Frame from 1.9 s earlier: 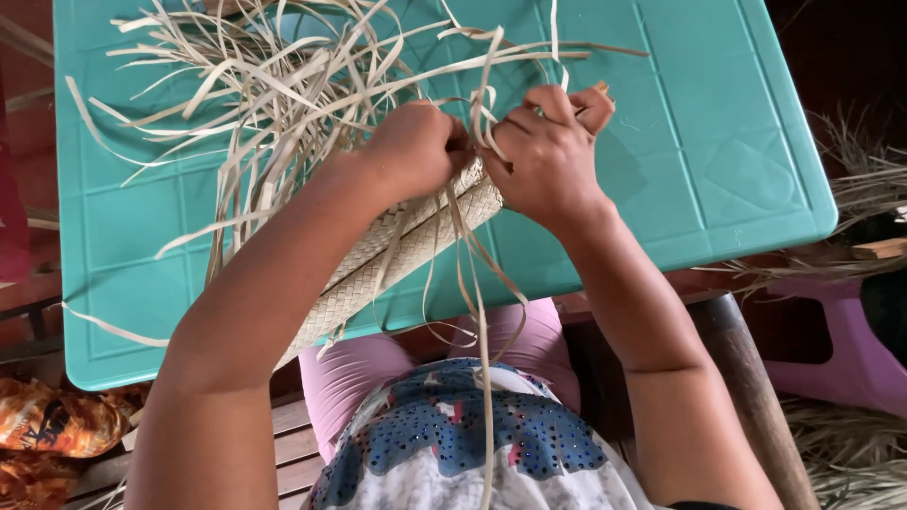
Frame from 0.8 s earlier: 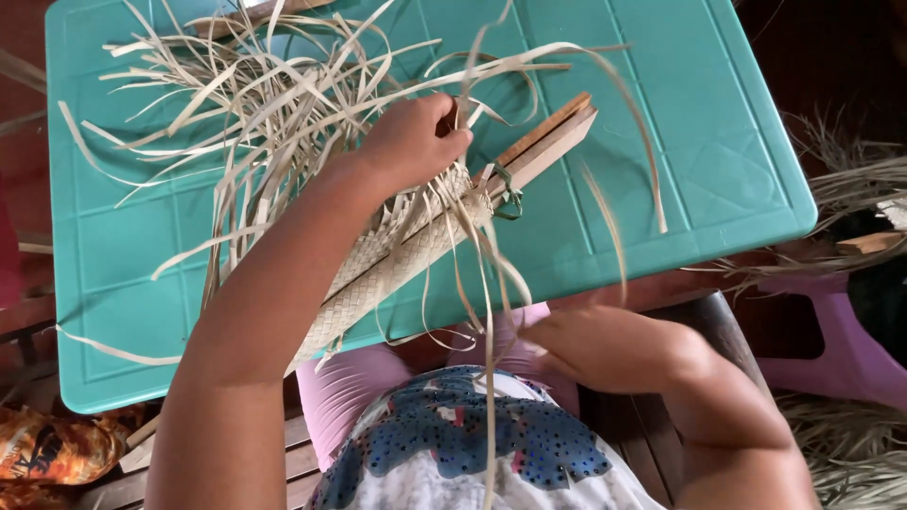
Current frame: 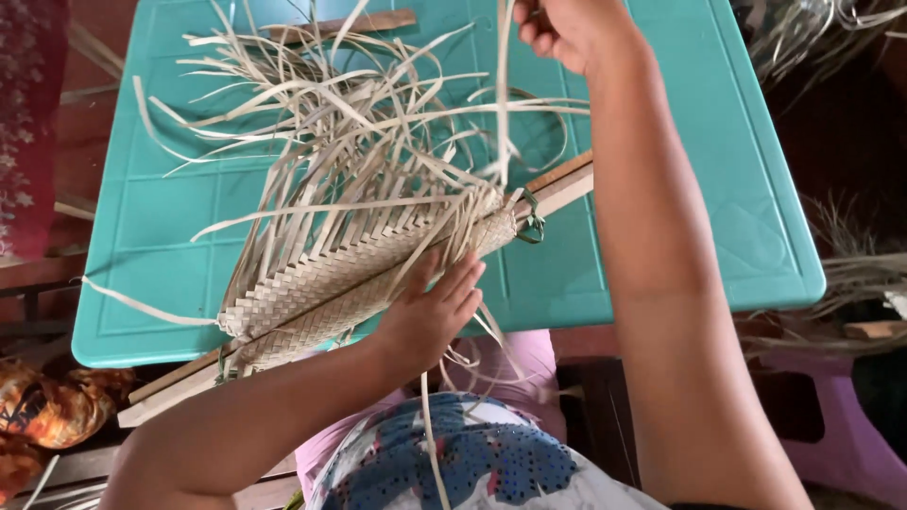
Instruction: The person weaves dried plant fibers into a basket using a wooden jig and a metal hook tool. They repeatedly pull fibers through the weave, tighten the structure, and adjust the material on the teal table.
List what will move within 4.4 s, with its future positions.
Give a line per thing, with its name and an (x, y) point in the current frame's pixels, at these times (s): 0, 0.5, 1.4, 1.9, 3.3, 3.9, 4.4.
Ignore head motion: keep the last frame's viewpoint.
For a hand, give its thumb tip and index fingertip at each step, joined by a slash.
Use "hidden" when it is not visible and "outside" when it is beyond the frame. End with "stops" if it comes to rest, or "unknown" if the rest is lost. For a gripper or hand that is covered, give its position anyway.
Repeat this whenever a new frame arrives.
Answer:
woven fiber panel on wooden jig: (361, 283) (354, 279) (368, 274) (394, 259) (406, 248) stops
left hand: (449, 322)/(479, 293) (430, 308)/(457, 286) (273, 157)/(278, 138) (515, 158)/(508, 141) (476, 172)/(484, 165) (512, 161)/(513, 164) (477, 170)/(490, 169)
right hand: outside/(501, 13) (569, 152)/(577, 143) (493, 178)/(507, 202) (508, 185)/(501, 188) (504, 188)/(504, 191) (517, 191)/(509, 195) (510, 195)/(503, 194)

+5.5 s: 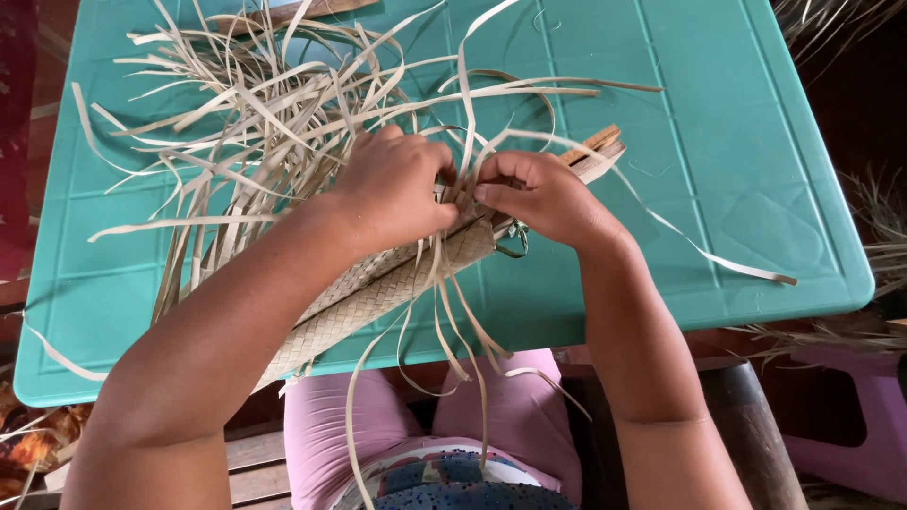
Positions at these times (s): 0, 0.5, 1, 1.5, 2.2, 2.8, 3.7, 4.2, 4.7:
left hand: (453, 208)/(443, 182) (467, 191)/(467, 181) (451, 191)/(457, 186) (448, 174)/(460, 168) (430, 145)/(430, 122) (457, 164)/(455, 184) (469, 176)/(414, 186) (453, 198)/(429, 200) (448, 182)/(435, 193)
right hand: (481, 196)/(472, 191) (474, 199)/(475, 193) (475, 206)/(474, 199) (474, 197)/(478, 194) (477, 193)/(482, 201) (487, 195)/(503, 202) (475, 191)/(476, 200) stops

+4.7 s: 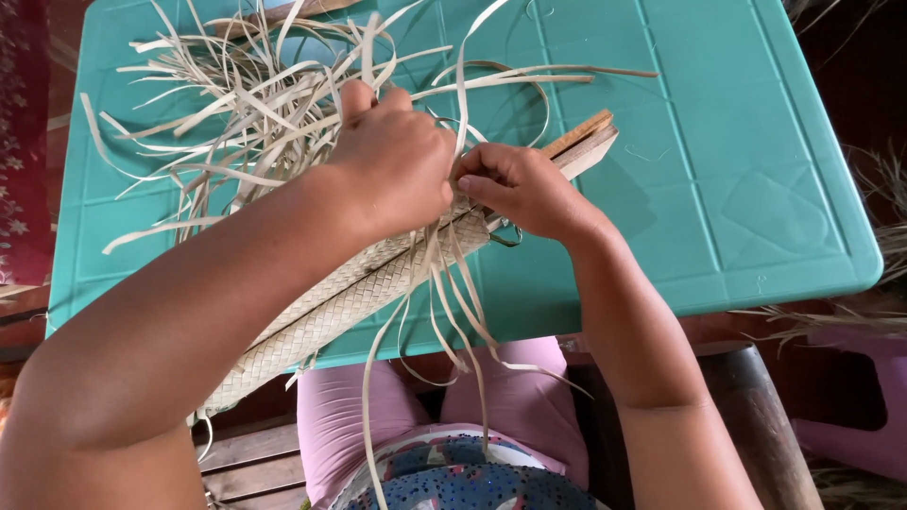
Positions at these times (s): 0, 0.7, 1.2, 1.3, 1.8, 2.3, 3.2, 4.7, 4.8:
left hand: (434, 172)/(423, 184) (438, 174)/(426, 178) (440, 178)/(433, 193) (437, 176)/(429, 192) (438, 175)/(428, 190) (435, 173)/(426, 190) (445, 170)/(430, 185) (444, 185)/(445, 186) (436, 180)/(444, 187)
right hand: (466, 183)/(461, 193) (470, 188)/(467, 190) (466, 184)/(468, 191) (465, 184)/(463, 188) (465, 190)/(461, 182) (461, 187)/(454, 185) (450, 198)/(450, 181) outside/(528, 7) outside

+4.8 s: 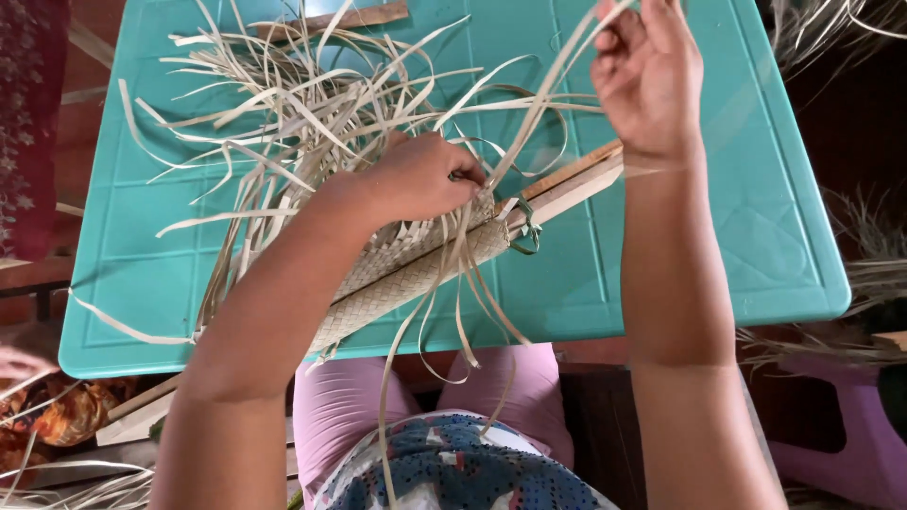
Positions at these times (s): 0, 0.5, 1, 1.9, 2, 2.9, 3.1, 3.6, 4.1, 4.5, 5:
woven fiber panel on wooden jig: (383, 266) (383, 269) (372, 267) (364, 273) (363, 273) (359, 276) stops
left hand: (476, 189)/(480, 196) (467, 186)/(468, 195) (473, 188)/(477, 185) (469, 196)/(477, 186) (469, 194)/(477, 185) (464, 193)/(474, 181) (461, 195)/(472, 184) (456, 183)/(474, 182) (464, 191)/(474, 184) (471, 155)/(473, 156) (469, 97)/(462, 121)
right hand: (624, 2)/(609, 16) (489, 193)/(495, 190) (524, 124)/(521, 127) (498, 133)/(495, 164) (486, 153)/(493, 173) (481, 152)/(483, 133) (475, 144)/(473, 112) (562, 104)/(520, 37) (502, 162)/(491, 141) (503, 164)/(498, 164) (497, 218)/(487, 201)

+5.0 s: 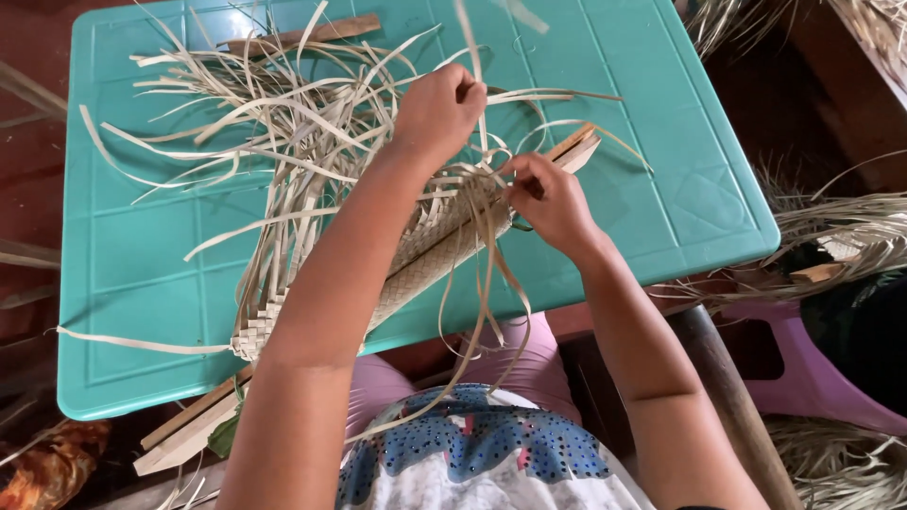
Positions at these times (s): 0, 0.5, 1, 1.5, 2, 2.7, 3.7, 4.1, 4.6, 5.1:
left hand: (481, 85)/(475, 107) (512, 144)/(489, 161) (482, 162)/(477, 170) (491, 144)/(480, 169) (485, 145)/(480, 165) (486, 148)/(481, 162) (486, 146)/(483, 164) (488, 161)/(482, 172) (489, 158)/(485, 174) (492, 163)/(492, 167)
right hand: (512, 192)/(502, 177) (524, 191)/(513, 163) (506, 172)/(499, 155) (507, 182)/(516, 169) (505, 190)/(504, 172) (512, 198)/(498, 177) (497, 182)/(492, 173) stops

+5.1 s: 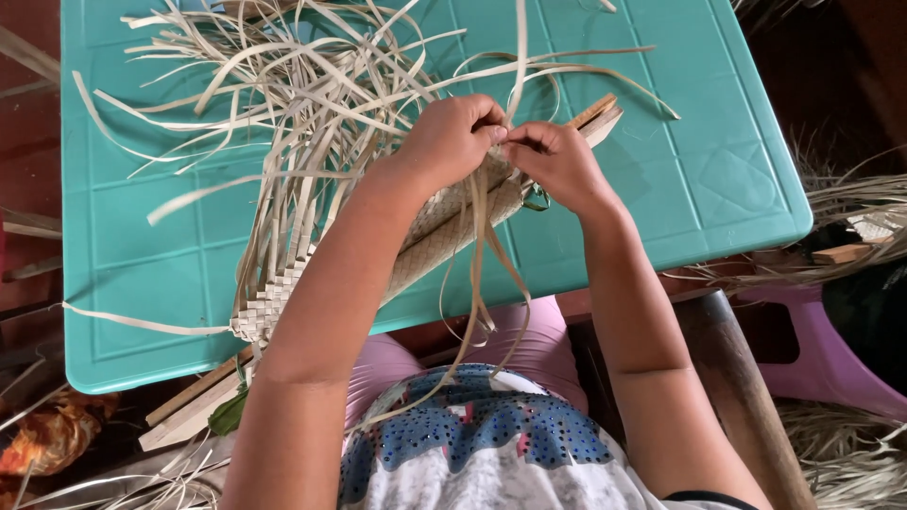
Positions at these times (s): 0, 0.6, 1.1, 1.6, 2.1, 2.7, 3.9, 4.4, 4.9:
woven fiber panel on wooden jig: (388, 246) (388, 246) (385, 245) (381, 251) (362, 303) (375, 261) (395, 219) (388, 231) (388, 236)
left hand: (501, 136)/(501, 140) (505, 133)/(503, 139) (491, 141)/(495, 140) (493, 164)/(508, 113) (373, 425)/(382, 423) (320, 393)/(329, 389) (279, 327)/(276, 326) (294, 321)/(269, 319) (279, 321)/(270, 309)
right hand: (505, 157)/(501, 148) (503, 148)/(498, 148) (496, 152)/(496, 155) (506, 164)/(516, 130) (402, 368)/(394, 364) (318, 347)/(281, 328) (515, 190)/(525, 168) (330, 340)/(315, 333) (332, 324)/(300, 312)

